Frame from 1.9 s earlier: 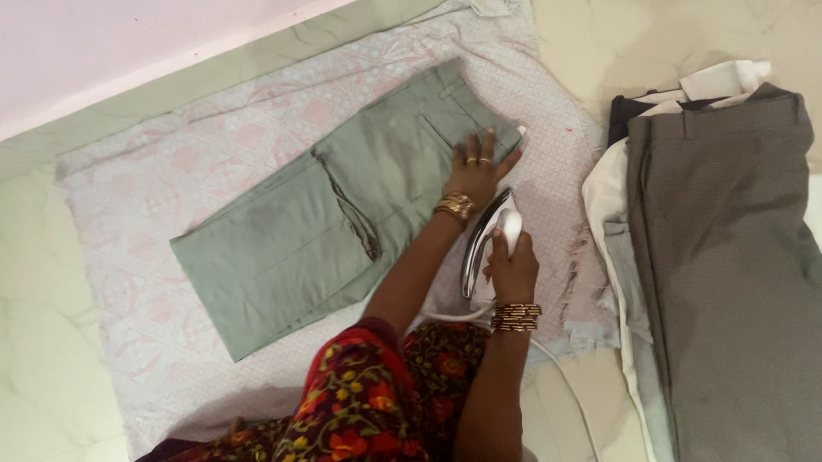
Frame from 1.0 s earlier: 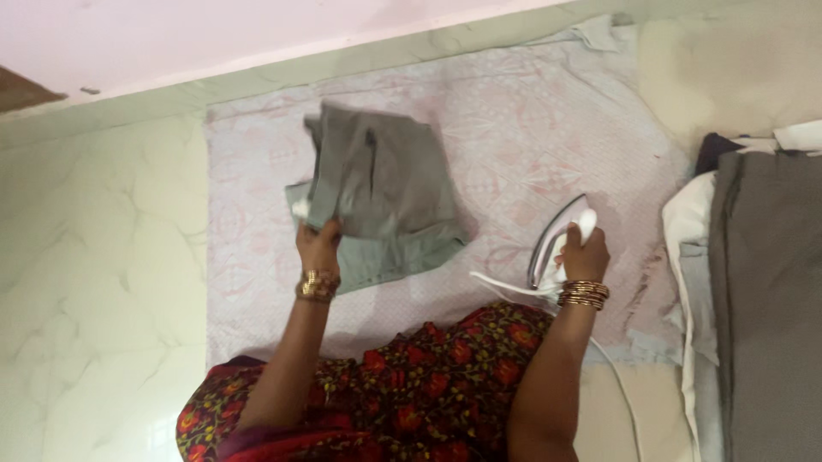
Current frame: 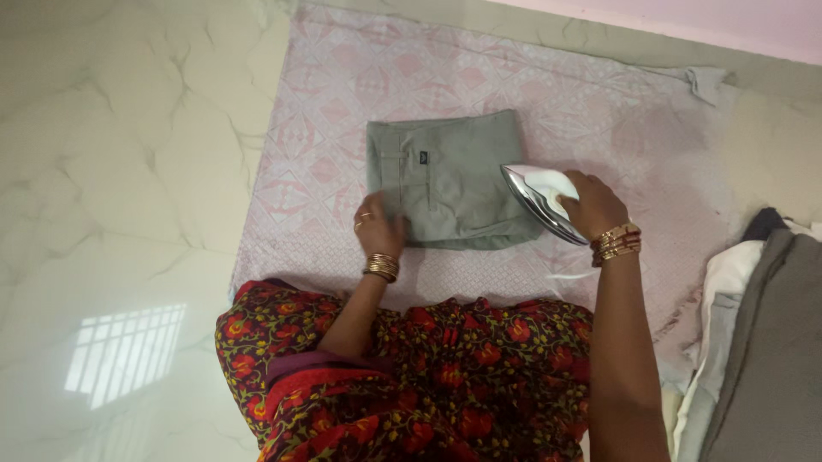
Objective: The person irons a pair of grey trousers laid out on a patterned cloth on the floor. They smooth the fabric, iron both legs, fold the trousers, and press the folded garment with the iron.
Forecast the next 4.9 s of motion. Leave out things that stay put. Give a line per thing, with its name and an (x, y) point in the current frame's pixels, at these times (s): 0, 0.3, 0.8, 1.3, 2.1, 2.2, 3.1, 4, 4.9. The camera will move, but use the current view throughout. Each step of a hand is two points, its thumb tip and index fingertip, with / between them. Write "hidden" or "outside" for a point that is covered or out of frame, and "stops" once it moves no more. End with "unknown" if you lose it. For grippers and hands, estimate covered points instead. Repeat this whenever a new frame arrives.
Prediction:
white electric iron: (550, 203) (552, 184) (582, 212) (603, 222) (618, 227) (618, 227) (618, 227) (618, 227) (608, 211)
left hand: (404, 216)/(383, 198) (511, 226)/(499, 211) (518, 222)/(516, 225) (513, 202)/(507, 192) (510, 131)/(501, 130) (509, 132)/(499, 132) (425, 240)/(433, 205) (389, 233)/(407, 207) (477, 223)/(466, 189)
right hand: (560, 196)/(565, 177) (565, 186)/(574, 166) (598, 213)/(610, 195) (605, 199)/(619, 187) (529, 232)/(535, 223) (529, 236)/(535, 228) (522, 253)/(535, 235) (521, 254)/(521, 247) (622, 214)/(644, 199)

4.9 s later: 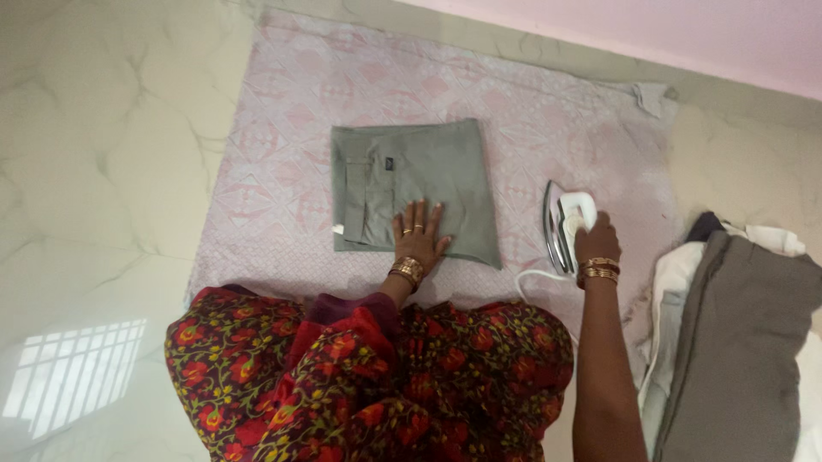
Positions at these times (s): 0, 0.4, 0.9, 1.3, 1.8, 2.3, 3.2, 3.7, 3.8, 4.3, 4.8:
white electric iron: (569, 227) (559, 205) (430, 211) (422, 213) (426, 190) (420, 159) (454, 173) (473, 192) (473, 192) (478, 172) (483, 195)
left hand: (447, 236)/(436, 203) (388, 233)/(368, 204) (387, 217)/(375, 190) (386, 199)/(379, 170) (396, 188)/(383, 157) stops
right hand: (582, 230)/(601, 217) (576, 211)/(588, 193) (444, 212)/(441, 191) (421, 200)/(435, 189) (429, 172)/(449, 174) (420, 141)/(438, 143) (457, 156)/(476, 159) (478, 179)/(498, 182) (480, 179)/(500, 182) (485, 157)/(505, 161) (491, 180)/(510, 185)

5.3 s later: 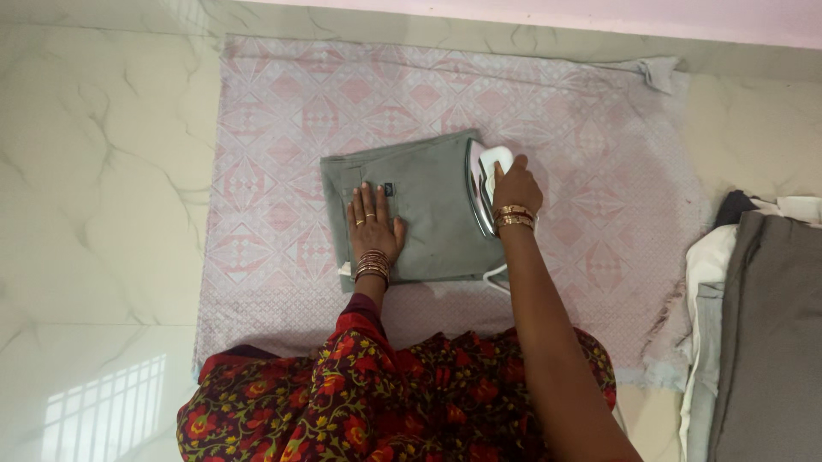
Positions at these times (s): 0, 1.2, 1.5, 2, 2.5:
white electric iron: (489, 185) (546, 285) (500, 262) (424, 268) (507, 274)
left hand: (397, 218)/(377, 186) (389, 257)/(373, 228) (386, 257)/(374, 228) (363, 246)/(373, 231) (381, 261)/(377, 237)
right hand: (495, 164)/(516, 169) (556, 278)/(559, 260) (512, 260)/(504, 239) (429, 264)/(421, 250) (520, 271)/(512, 253)

